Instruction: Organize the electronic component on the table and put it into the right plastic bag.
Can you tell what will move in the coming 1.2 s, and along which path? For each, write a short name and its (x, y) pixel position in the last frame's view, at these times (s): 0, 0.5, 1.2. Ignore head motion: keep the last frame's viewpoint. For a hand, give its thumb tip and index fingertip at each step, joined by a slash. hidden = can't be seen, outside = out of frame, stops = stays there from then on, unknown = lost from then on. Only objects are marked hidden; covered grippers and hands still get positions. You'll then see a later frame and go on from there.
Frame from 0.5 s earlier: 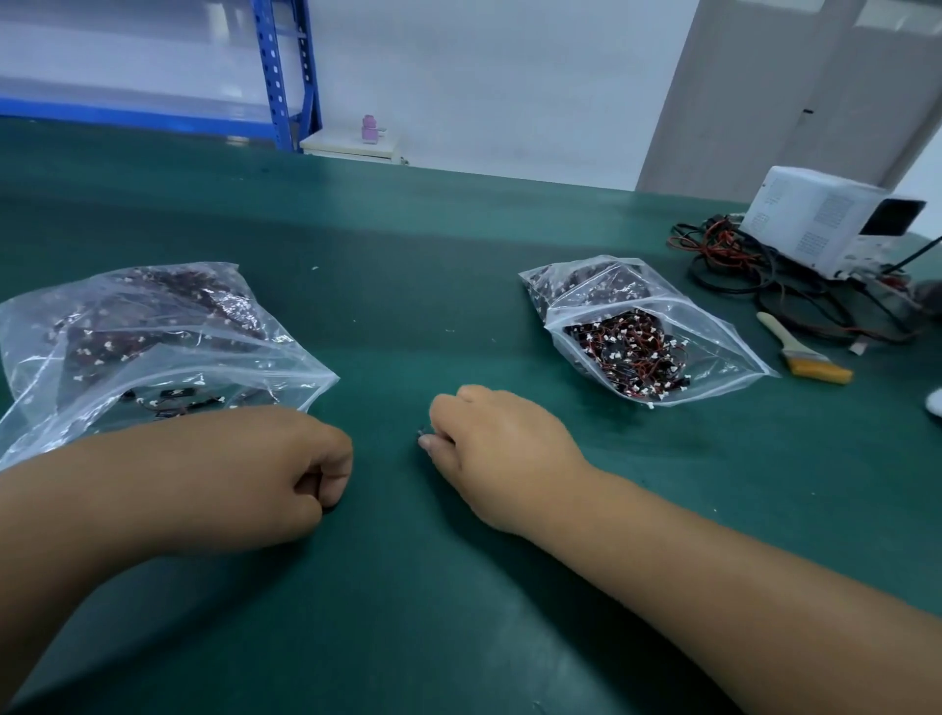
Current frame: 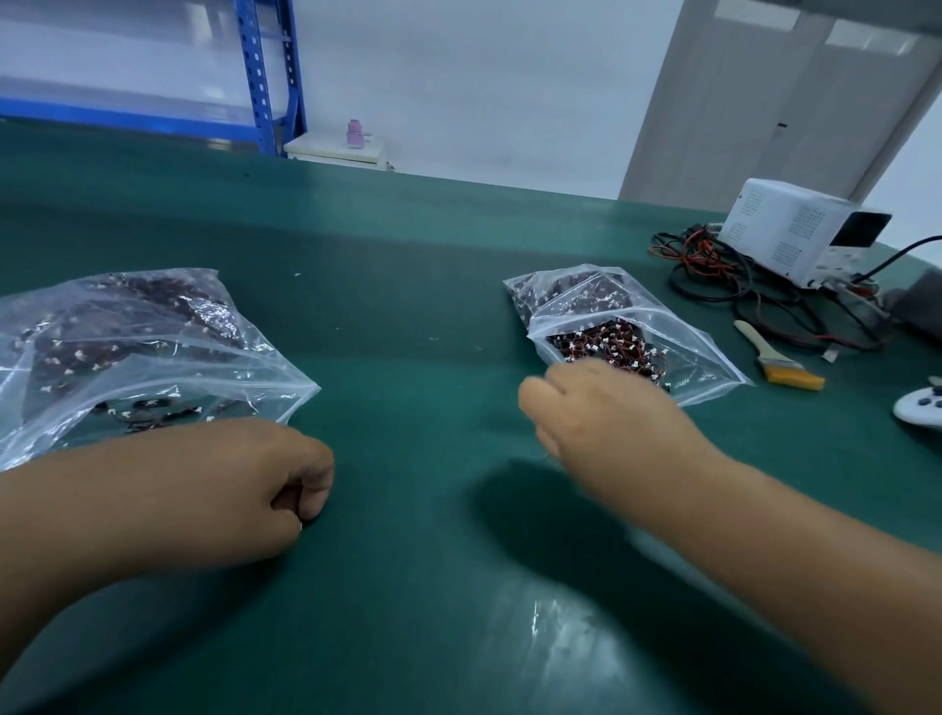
small wired electronic component with white connector: (502, 449) (598, 453) (588, 458)
right hand: (570, 433)/(558, 424) (625, 267)/(623, 295) (590, 462)/(614, 483)

